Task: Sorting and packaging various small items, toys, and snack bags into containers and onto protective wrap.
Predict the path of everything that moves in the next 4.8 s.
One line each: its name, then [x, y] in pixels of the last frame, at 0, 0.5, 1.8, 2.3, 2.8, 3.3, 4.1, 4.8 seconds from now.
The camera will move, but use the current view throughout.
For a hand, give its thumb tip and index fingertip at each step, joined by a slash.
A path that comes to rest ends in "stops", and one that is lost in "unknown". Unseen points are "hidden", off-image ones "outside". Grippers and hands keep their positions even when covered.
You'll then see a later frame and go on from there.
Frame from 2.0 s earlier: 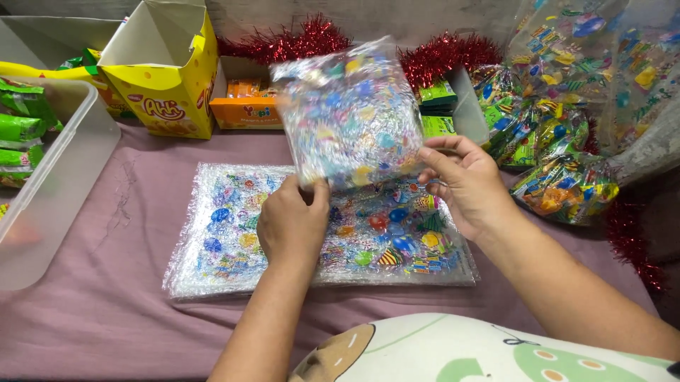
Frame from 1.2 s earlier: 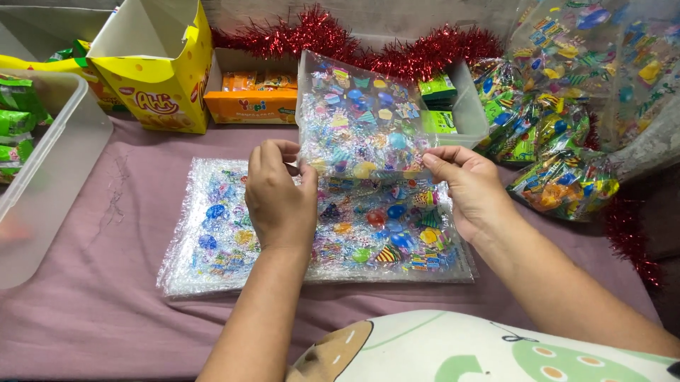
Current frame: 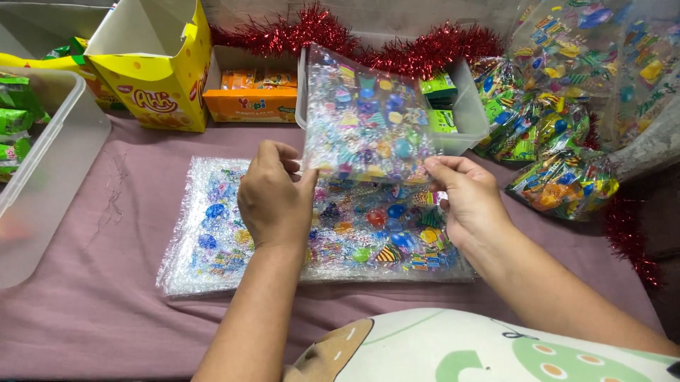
clear party-print plastic bag: [364, 119] [364, 116] [360, 116] [367, 117] [362, 114] [364, 113] [357, 120] [364, 97]
left hand: [308, 171]/[293, 160] [303, 172]/[304, 168] [301, 174]/[304, 177] [306, 173]/[298, 175] [301, 175]/[304, 178] [304, 173]/[306, 175] [314, 170]/[334, 187] [297, 160]/[315, 174]
right hand: [427, 162]/[430, 160] [425, 159]/[429, 160] [427, 154]/[424, 162] [427, 154]/[431, 162] [424, 156]/[429, 164] [428, 151]/[429, 161] [420, 146]/[435, 140] [426, 156]/[431, 155]

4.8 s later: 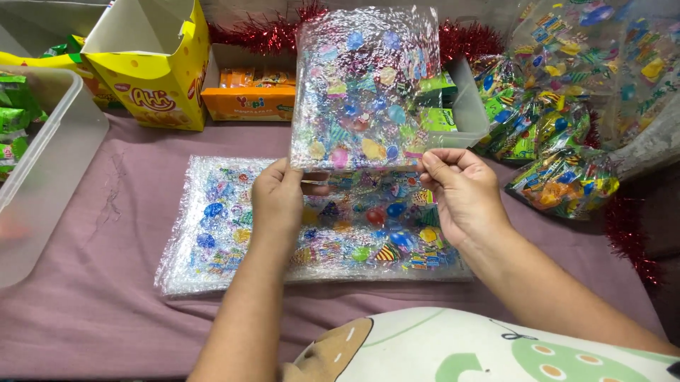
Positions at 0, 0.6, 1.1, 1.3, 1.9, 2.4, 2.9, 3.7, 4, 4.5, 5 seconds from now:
clear party-print plastic bag: [364, 93] [349, 117] [397, 112] [371, 119] [358, 167] [372, 204] [369, 220] [400, 144] [359, 113] [362, 105] [375, 100]
left hand: [297, 157]/[315, 171] [311, 167]/[308, 176] [358, 171]/[359, 180] [333, 171]/[335, 180] [300, 148]/[308, 160] [302, 141]/[302, 143] [314, 143]/[312, 144] [339, 182]/[331, 184] [306, 149]/[309, 154] [309, 141]/[287, 127] [305, 133]/[274, 132]
right hand: [427, 153]/[432, 152] [422, 152]/[447, 134] [394, 164]/[377, 178] [443, 133]/[424, 140] [413, 182]/[413, 177] [429, 162]/[423, 168] [439, 142]/[428, 146] [451, 139]/[445, 141] [418, 165]/[407, 176] [418, 157]/[419, 168] [422, 152]/[419, 157]

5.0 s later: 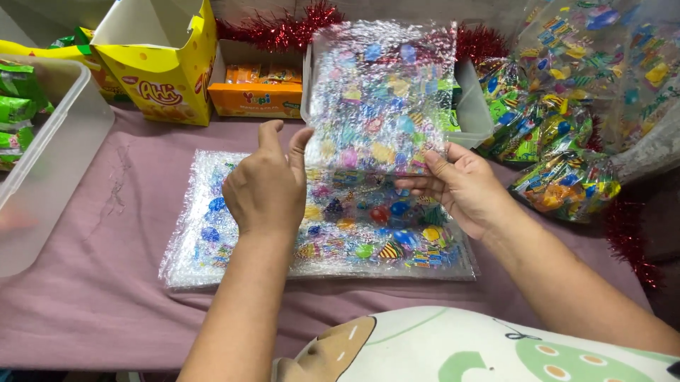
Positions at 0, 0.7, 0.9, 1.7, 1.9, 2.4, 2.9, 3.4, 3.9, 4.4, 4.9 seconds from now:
clear party-print plastic bag: [380, 101] [377, 118] [384, 119] [380, 115] [382, 116] [372, 122] [367, 129] [374, 153] [381, 197] [392, 203] [384, 197]
left hand: [311, 132]/[279, 130] [332, 146]/[316, 133] [343, 141]/[326, 137] [383, 189]/[363, 181] [372, 192]/[356, 183] [332, 169]/[330, 172] [300, 123]/[294, 122] [305, 149]/[297, 147] [340, 108]/[342, 88] [346, 128]/[353, 120] [339, 116]/[346, 113]
right hand: [426, 154]/[422, 159] [429, 145]/[446, 129] [422, 151]/[450, 124] [420, 149]/[403, 157] [452, 134]/[443, 146] [443, 153]/[461, 120] [424, 166]/[404, 149] [438, 135]/[438, 112] [420, 144]/[405, 121] [425, 141]/[431, 130] [440, 121]/[434, 138]

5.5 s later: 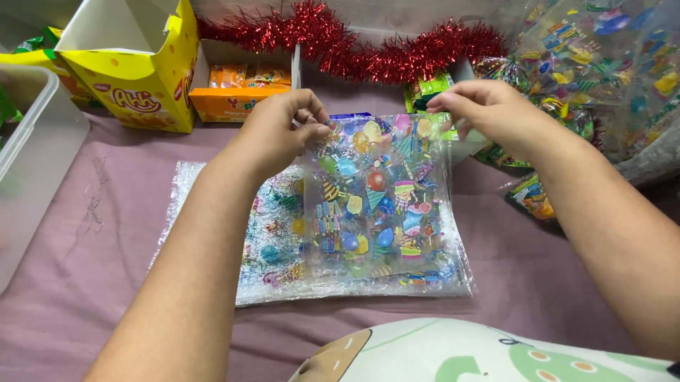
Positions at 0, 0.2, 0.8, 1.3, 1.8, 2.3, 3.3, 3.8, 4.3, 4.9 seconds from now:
clear party-print plastic bag: [377, 196] [380, 197] [381, 200] [395, 216] [407, 227] [390, 221] [377, 149] [372, 177] [368, 186] [362, 181]
green snack packet: [428, 89] [428, 89] [428, 89] [449, 91] [436, 172] [374, 287] [321, 268] [309, 262] [313, 247] [295, 238]
left hand: [324, 130]/[328, 128] [329, 133]/[328, 130] [333, 136]/[330, 133] [343, 133]/[344, 140] [359, 147]/[355, 147] [327, 148]/[330, 143] [271, 140]/[271, 140] [290, 131]/[291, 127] [312, 128]/[320, 126] [311, 118]/[321, 121]
right hand: [439, 100]/[433, 109] [438, 108]/[434, 84] [445, 94]/[435, 72] [467, 56]/[461, 49] [426, 94]/[424, 99] [396, 86]/[374, 77] [414, 124]/[408, 134] [423, 174]/[433, 188] [447, 124]/[438, 122] [447, 119]/[443, 114]

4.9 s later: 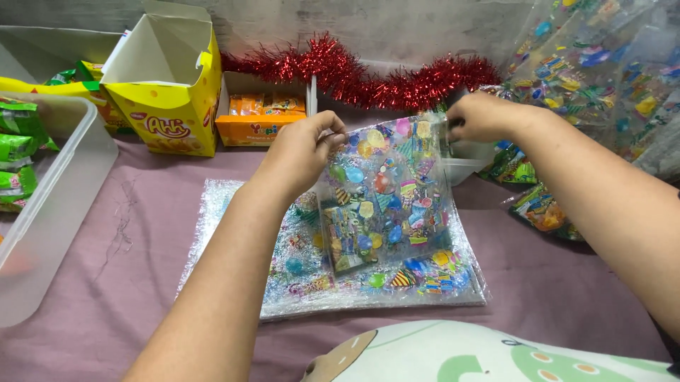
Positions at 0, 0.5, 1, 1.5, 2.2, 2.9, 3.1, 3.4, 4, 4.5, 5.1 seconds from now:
clear party-print plastic bag: [385, 194] [392, 205] [393, 212] [378, 193] [397, 134] [368, 142] [364, 142] [364, 131] [359, 136] [381, 128] [372, 183]
green snack packet: [350, 238] [354, 242] [354, 252] [349, 238] [396, 201] [356, 215] [350, 212] [358, 209] [372, 206] [361, 202] [339, 226]
green snack packet: [438, 127] [410, 91] [370, 196] [355, 226] [391, 190] [352, 203] [347, 199] [358, 195] [367, 194] [359, 191] [341, 218]
left hand: [337, 139]/[347, 141] [358, 139]/[354, 149] [358, 143]/[361, 145] [321, 133]/[323, 134] [277, 145]/[297, 160] [370, 180]/[358, 182] [367, 181]/[352, 177] [353, 152]/[356, 158] [393, 175]/[374, 162] [291, 137]/[344, 161] [334, 161]/[321, 177]
right hand: [453, 138]/[449, 134] [412, 70]/[412, 60] [371, 127]/[349, 128] [426, 168]/[426, 172] [430, 125]/[422, 122] [430, 137]/[426, 135] [432, 137]/[428, 135] [425, 162]/[418, 150] [395, 171]/[387, 156] [428, 158]/[416, 142] [419, 173]/[416, 181]

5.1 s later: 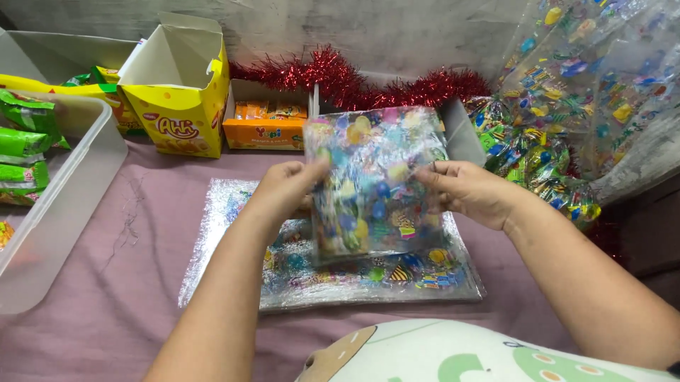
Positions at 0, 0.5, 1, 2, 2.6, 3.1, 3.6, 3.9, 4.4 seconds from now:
clear party-print plastic bag: [374, 183] [369, 188] [371, 197] [362, 212] [363, 205] [363, 203] [360, 199] [359, 198] [361, 212]
green snack packet: [342, 223] [332, 222] [333, 229] [322, 241] [325, 237] [326, 236] [324, 233] [325, 232] [325, 250]
green snack packet: [344, 215] [334, 217] [335, 223] [325, 235] [327, 231] [328, 230] [326, 227] [327, 226] [327, 243]
left hand: [339, 160]/[326, 177] [308, 132]/[298, 120] [320, 126]/[325, 130] [333, 154]/[330, 144] [330, 142]/[323, 141] [331, 141]/[328, 137] [331, 138]/[333, 138] [323, 132]/[317, 138] [319, 136]/[314, 146]
right hand: [418, 174]/[415, 182] [413, 174]/[402, 186] [429, 133]/[434, 125] [404, 162]/[401, 159] [405, 156]/[399, 150] [406, 148]/[398, 147] [389, 135]/[383, 137] [389, 144]/[385, 143] [391, 144]/[389, 148]

